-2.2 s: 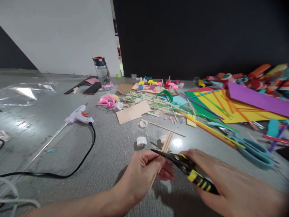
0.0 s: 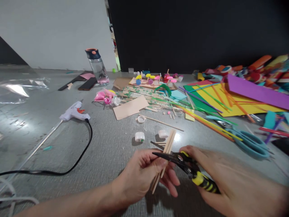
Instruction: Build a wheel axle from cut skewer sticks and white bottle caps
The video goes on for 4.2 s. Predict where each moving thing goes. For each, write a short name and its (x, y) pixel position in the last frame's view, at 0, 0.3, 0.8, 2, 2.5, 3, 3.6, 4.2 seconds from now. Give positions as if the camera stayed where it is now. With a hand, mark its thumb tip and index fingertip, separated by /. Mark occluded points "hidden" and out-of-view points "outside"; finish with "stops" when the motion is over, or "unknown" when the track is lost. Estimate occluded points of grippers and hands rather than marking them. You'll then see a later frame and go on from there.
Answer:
yellow and black snips: (188, 165) (183, 163) (186, 162) (182, 161) (182, 163) stops
bunch of wooden skewer sticks: (164, 160) (161, 157) (163, 152) (164, 151) (167, 153) stops
left hand: (175, 160)/(176, 173) (172, 156)/(171, 170) (172, 157)/(168, 159) (170, 155)/(167, 162) (174, 163)/(169, 169) (173, 164)/(171, 170) (171, 160)/(169, 166) (173, 159)/(170, 169)
right hand: (203, 181)/(183, 153) (198, 177)/(183, 158) (201, 177)/(181, 149) (193, 173)/(178, 153) unknown

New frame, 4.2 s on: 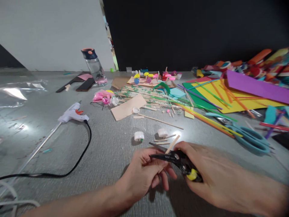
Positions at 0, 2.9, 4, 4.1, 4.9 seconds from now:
yellow and black snips: (182, 163) hidden hidden hidden (207, 136)
bunch of wooden skewer sticks: (167, 153) (123, 128) stops
pink and yellow balloon toy with caps: (103, 97) (106, 107) (103, 104) stops
left hand: (172, 158)/(169, 168) (112, 105)/(111, 102) (114, 89)/(112, 85) (114, 83)/(112, 80) (168, 149)/(167, 154)

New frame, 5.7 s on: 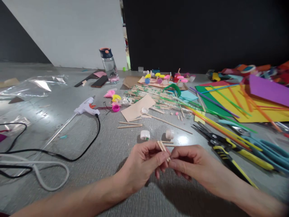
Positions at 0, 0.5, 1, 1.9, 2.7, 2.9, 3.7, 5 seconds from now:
bunch of short cut skewer pieces: (164, 152) (165, 157) (166, 159) (168, 152) (173, 149) (172, 151) stops
left hand: (172, 153)/(167, 162) (169, 151)/(167, 158) (168, 153)/(169, 161) (139, 119)/(139, 122) (178, 146)/(175, 150) (183, 148)/(174, 154) (182, 151)/(176, 161) (179, 149)/(180, 164)
right hand: (165, 160)/(168, 172) (168, 164)/(177, 176) (168, 162)/(171, 179) (171, 157)/(179, 170) (171, 153)/(177, 168) (171, 156)/(175, 171) (169, 165)/(169, 179) (171, 164)/(170, 178)

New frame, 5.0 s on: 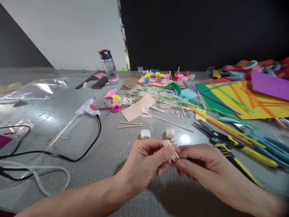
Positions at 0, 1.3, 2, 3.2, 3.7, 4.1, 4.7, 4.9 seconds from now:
bunch of short cut skewer pieces: (171, 151) (179, 148) (184, 164) (186, 171) (187, 159) (186, 158) (183, 157) (183, 158)
left hand: (179, 147)/(181, 162) (177, 152)/(176, 165) (181, 168)/(184, 172) (184, 174)/(183, 179) (170, 155)/(168, 156) (179, 156)/(179, 162) (177, 160)/(177, 162) (176, 159)/(176, 162)
right hand: (171, 162)/(171, 176) (226, 151)/(227, 141) (186, 166)/(184, 173) (186, 169)/(194, 184) (183, 157)/(191, 170) (183, 154)/(192, 166) (182, 159)/(192, 173) (181, 159)/(194, 173)

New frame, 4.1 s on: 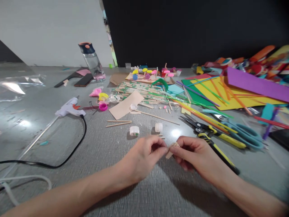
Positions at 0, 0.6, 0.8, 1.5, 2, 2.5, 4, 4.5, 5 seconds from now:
bunch of short cut skewer pieces: (172, 151) (170, 150) (170, 151) (176, 148) (178, 150) (173, 152) (173, 153) (175, 154) (174, 160)
left hand: (166, 149)/(166, 155) (165, 153)/(165, 156) (164, 153)/(164, 156) (178, 158)/(181, 164) (181, 158)/(179, 167) (174, 159)/(172, 169) (176, 161)/(177, 171) (182, 164)/(182, 174) (182, 164)/(185, 176)
right hand: (169, 147)/(178, 157) (169, 152)/(178, 164) (168, 152)/(179, 164) (176, 143)/(184, 153) (174, 146)/(180, 156) (171, 146)/(176, 154) (177, 143)/(175, 147) (176, 151)/(175, 159) (170, 149)/(176, 161)

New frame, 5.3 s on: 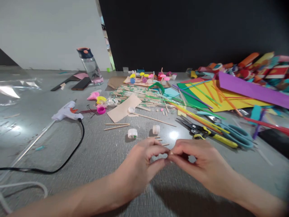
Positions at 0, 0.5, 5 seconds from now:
bunch of short cut skewer pieces: (170, 154) (168, 163) (175, 172)
left hand: (169, 161)/(174, 163) (163, 165)/(162, 174) (178, 174)/(178, 191)
right hand: (169, 156)/(175, 166) (167, 164)/(175, 175) unknown

